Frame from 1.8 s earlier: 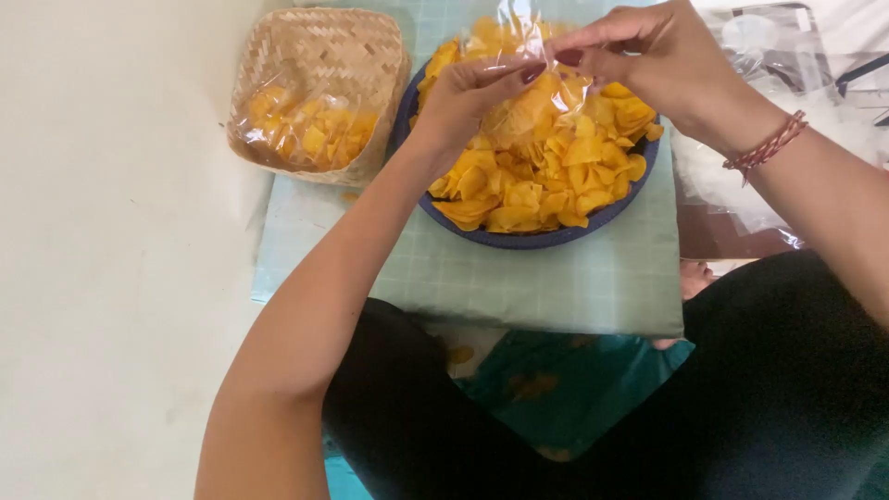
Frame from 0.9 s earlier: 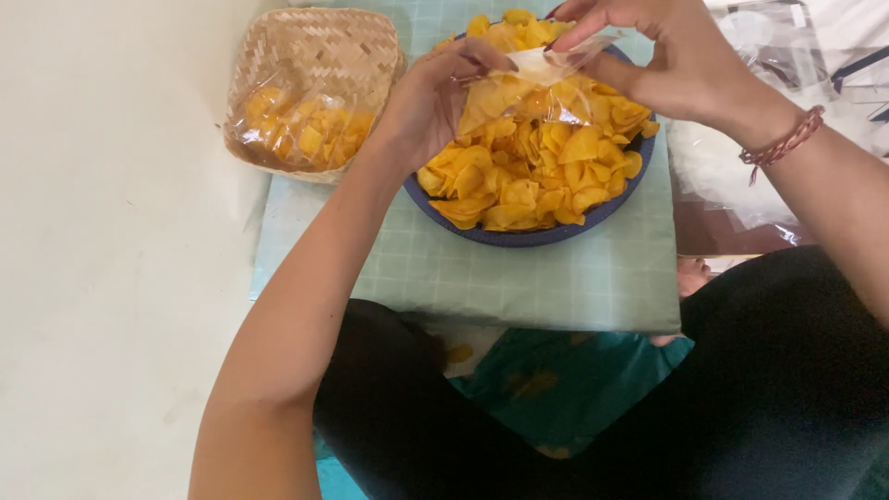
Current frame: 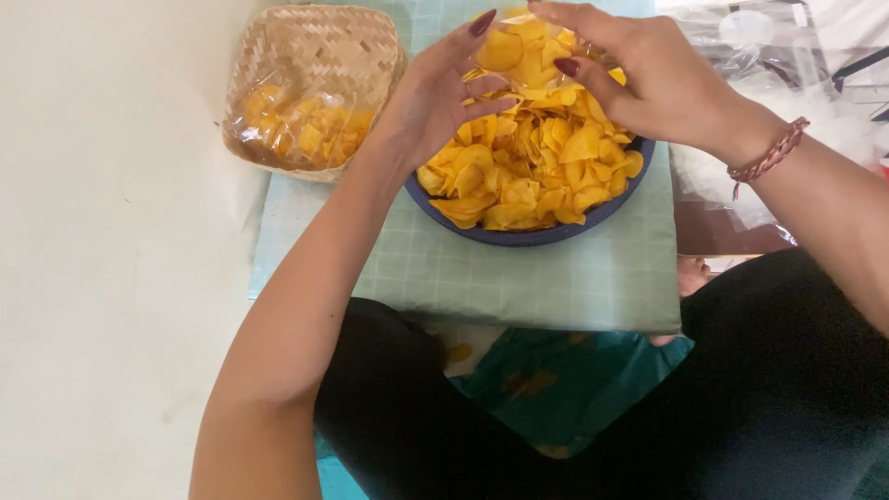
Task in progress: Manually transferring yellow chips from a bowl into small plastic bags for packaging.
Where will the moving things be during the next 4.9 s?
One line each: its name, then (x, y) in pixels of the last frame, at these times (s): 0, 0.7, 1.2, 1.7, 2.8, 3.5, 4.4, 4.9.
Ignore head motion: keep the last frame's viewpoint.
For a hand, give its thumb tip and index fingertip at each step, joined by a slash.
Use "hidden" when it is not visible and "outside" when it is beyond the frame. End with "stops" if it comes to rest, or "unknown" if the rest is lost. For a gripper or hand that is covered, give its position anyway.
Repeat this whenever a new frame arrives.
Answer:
clear plastic bag of chips: (522, 56) (528, 79) (531, 62) (532, 63) (422, 48) (328, 54) (283, 28) (289, 33)
left hand: (472, 36)/(500, 15) (507, 45)/(517, 30) (512, 74)/(524, 44) (511, 64)/(520, 41) (417, 25)/outside (331, 85)/(302, 42) (276, 40)/(253, 22) (260, 52)/(264, 28)
right hand: (574, 68)/(535, 8) (552, 91)/(550, 74) (562, 72)/(550, 36) (569, 73)/(553, 34) (583, 66)/(563, 43) (589, 66)/(565, 52) (609, 63)/(584, 49) (617, 33)/(595, 23)

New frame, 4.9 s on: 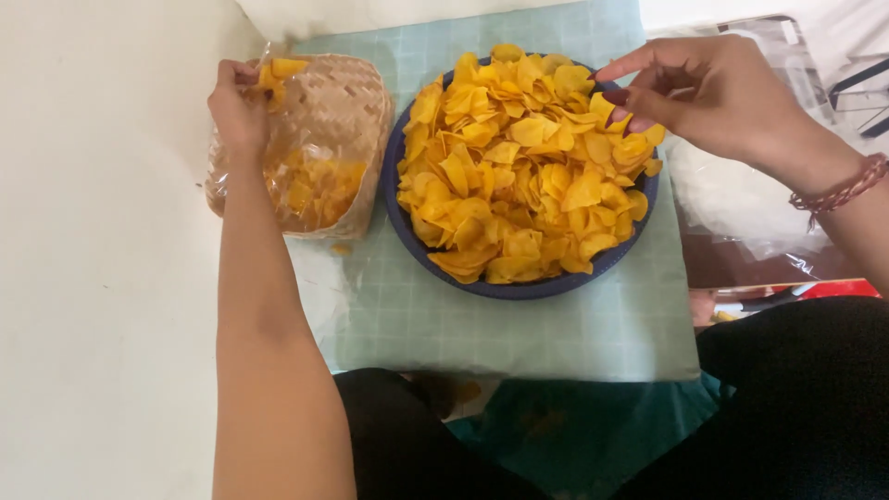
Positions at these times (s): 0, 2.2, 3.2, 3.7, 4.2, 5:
clear plastic bag of chips: (281, 81) (271, 120) stops
clear plastic bag: hidden hidden (566, 225) (566, 230) (546, 217) (544, 165)
left hand: (251, 101)/(255, 78) (439, 46)/(443, 5) (568, 157)/(576, 137) (575, 161)/(562, 180) (514, 118)/(517, 132) (512, 142)/(523, 138)
right hand: (626, 95)/(602, 84) (750, 160)/(736, 153) (608, 179)/(622, 122) (591, 176)/(591, 125) (572, 192)/(567, 188) (590, 117)/(596, 111)

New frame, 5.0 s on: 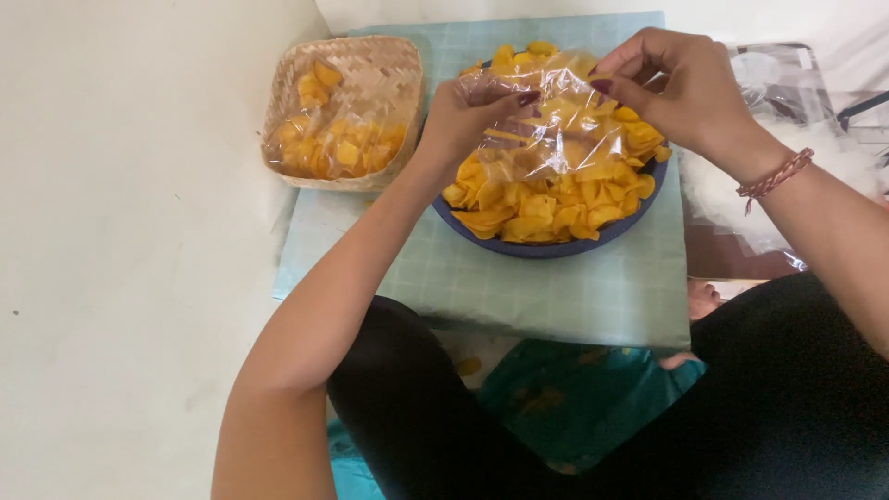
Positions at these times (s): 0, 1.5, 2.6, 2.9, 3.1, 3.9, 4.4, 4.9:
clear plastic bag: (553, 122) (564, 96) (547, 185) (543, 170) (537, 138) (512, 92) (514, 98) (529, 94)
small bunch of yellow chips: hidden hidden hidden hidden hidden (620, 104) (591, 80) (576, 54)
left hand: (526, 96)/(537, 96) (515, 70)/(525, 66) (560, 154)/(585, 174) (545, 139)/(568, 170) (517, 117)/(543, 141) (478, 74)/(503, 56) (482, 92)/(496, 67) (497, 94)/(509, 62)
right hand: (595, 82)/(602, 78) (601, 88)/(592, 83) (559, 200)/(522, 200) (566, 190)/(527, 198) (583, 144)/(555, 156) (611, 115)/(607, 101) (604, 73)/(611, 73) (598, 49)/(594, 50)

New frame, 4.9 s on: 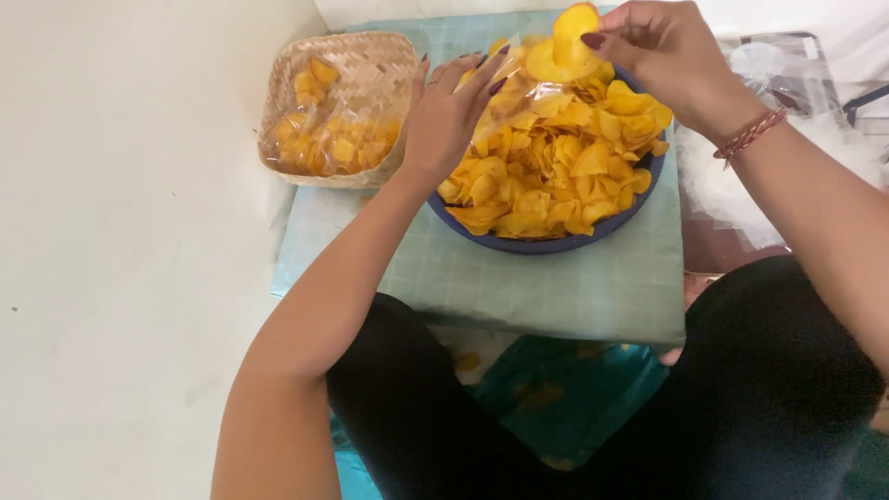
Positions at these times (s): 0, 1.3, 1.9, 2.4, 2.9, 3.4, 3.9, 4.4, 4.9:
clear plastic bag: (521, 86) (526, 80) (528, 84) (541, 93) (511, 84) (526, 93) (527, 99) (534, 109) (540, 109)
small bunch of yellow chips: (567, 44) (551, 49) (536, 88) (541, 103) (549, 78) (526, 115) (526, 123) (524, 131) (510, 129)
left hand: (489, 87)/(500, 54) (491, 79)/(517, 96) (517, 85)/(489, 117) (531, 90)/(554, 91) (485, 71)/(499, 54) (508, 83)/(529, 88) (510, 75)/(544, 92) (544, 120)/(555, 114) (537, 123)/(550, 100)
right hand: (589, 40)/(585, 41) (578, 48)/(570, 49) (562, 99)/(560, 93) (550, 125)/(546, 119) (577, 56)/(579, 64) (536, 97)/(523, 90) (550, 94)/(543, 89) (533, 80)/(533, 95) (545, 102)/(534, 93)

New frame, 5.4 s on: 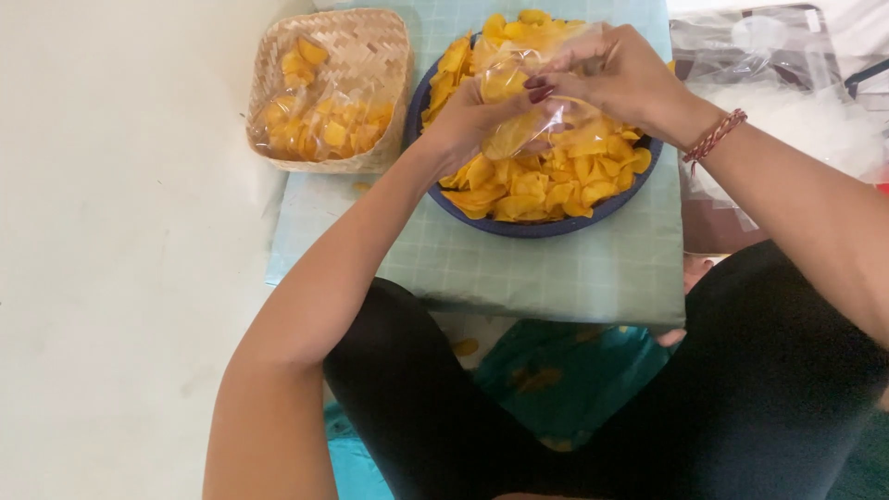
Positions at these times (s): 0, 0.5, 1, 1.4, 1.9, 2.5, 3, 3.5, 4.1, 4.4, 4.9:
clear plastic bag: (539, 90) (537, 88) (531, 76) (524, 75) (520, 78) (520, 77) (530, 86) (522, 79) (522, 74) (524, 76) (512, 68)
small bunch of yellow chips: (510, 114) (510, 110) (501, 99) (491, 98) (492, 100) (497, 102) (510, 122) (503, 117) (498, 116) (499, 120) (490, 106)
large yellow chip: hidden hidden (660, 85) (657, 91) (654, 48) (550, 56) (535, 82) (505, 59) (494, 50) (491, 56) (476, 47)
left hand: (536, 98)/(552, 81) (511, 51)/(542, 74) (495, 46)/(501, 85) (481, 41)/(517, 42) (479, 47)/(511, 45) (482, 42)/(507, 32) (520, 66)/(530, 14) (511, 57)/(529, 40) (514, 60)/(531, 66) (525, 88)/(543, 53) (510, 62)/(525, 49)
right hand: (540, 80)/(531, 81) (548, 97)/(549, 104) (634, 37)/(627, 40) (663, 68)/(676, 65) (671, 32)/(677, 33) (592, 43)/(572, 31) (575, 76)/(539, 53) (565, 59)/(555, 51) (578, 90)/(529, 83) (580, 96)/(532, 86) (588, 53)/(552, 60)

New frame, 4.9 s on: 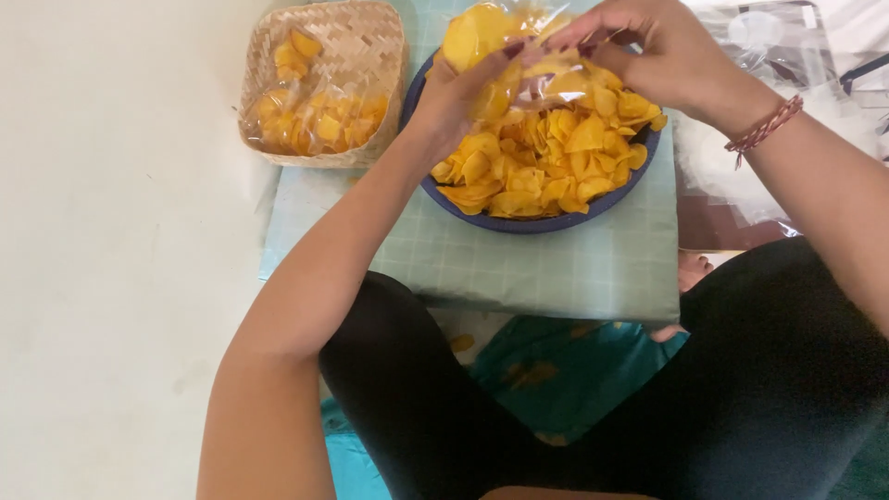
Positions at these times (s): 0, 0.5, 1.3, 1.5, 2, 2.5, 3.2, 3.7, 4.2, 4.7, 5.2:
clear plastic bag: (511, 58) (496, 59) (491, 63) (495, 62) (498, 64) (496, 63) (508, 63) (527, 67) (529, 65) (534, 72) (533, 74)
small bunch of yellow chips: (489, 97) (471, 93) (464, 99) (465, 101) (469, 103) (467, 103) (479, 107) (506, 108) (509, 106) (512, 121) (513, 126)
large yellow chip: (475, 36) (447, 38) (442, 42) (444, 43) (451, 46) (450, 45) (466, 43) (490, 45) (489, 42) (494, 54) (496, 60)
yellow chip: hidden hidden (576, 103) (577, 108) (576, 107) (571, 110) (563, 23) (550, 29) (541, 22) (544, 28) (534, 39)
left hand: (510, 51)/(525, 39) (484, 49)/(494, 39) (482, 51)/(489, 39) (484, 53)/(492, 41) (488, 58)/(495, 46) (487, 55)/(496, 44) (497, 60)/(507, 35) (521, 57)/(538, 42) (509, 47)/(532, 34) (516, 62)/(540, 57) (522, 57)/(545, 57)
right hand: (588, 43)/(552, 50) (564, 122)/(568, 105) (582, 84)/(575, 82) (594, 102)/(575, 94) (587, 117)/(575, 93) (587, 109)/(584, 100) (595, 27)/(598, 8) (581, 29)/(574, 12) (595, 5)/outside (578, 21)/(576, 17) (561, 44)/(550, 30)

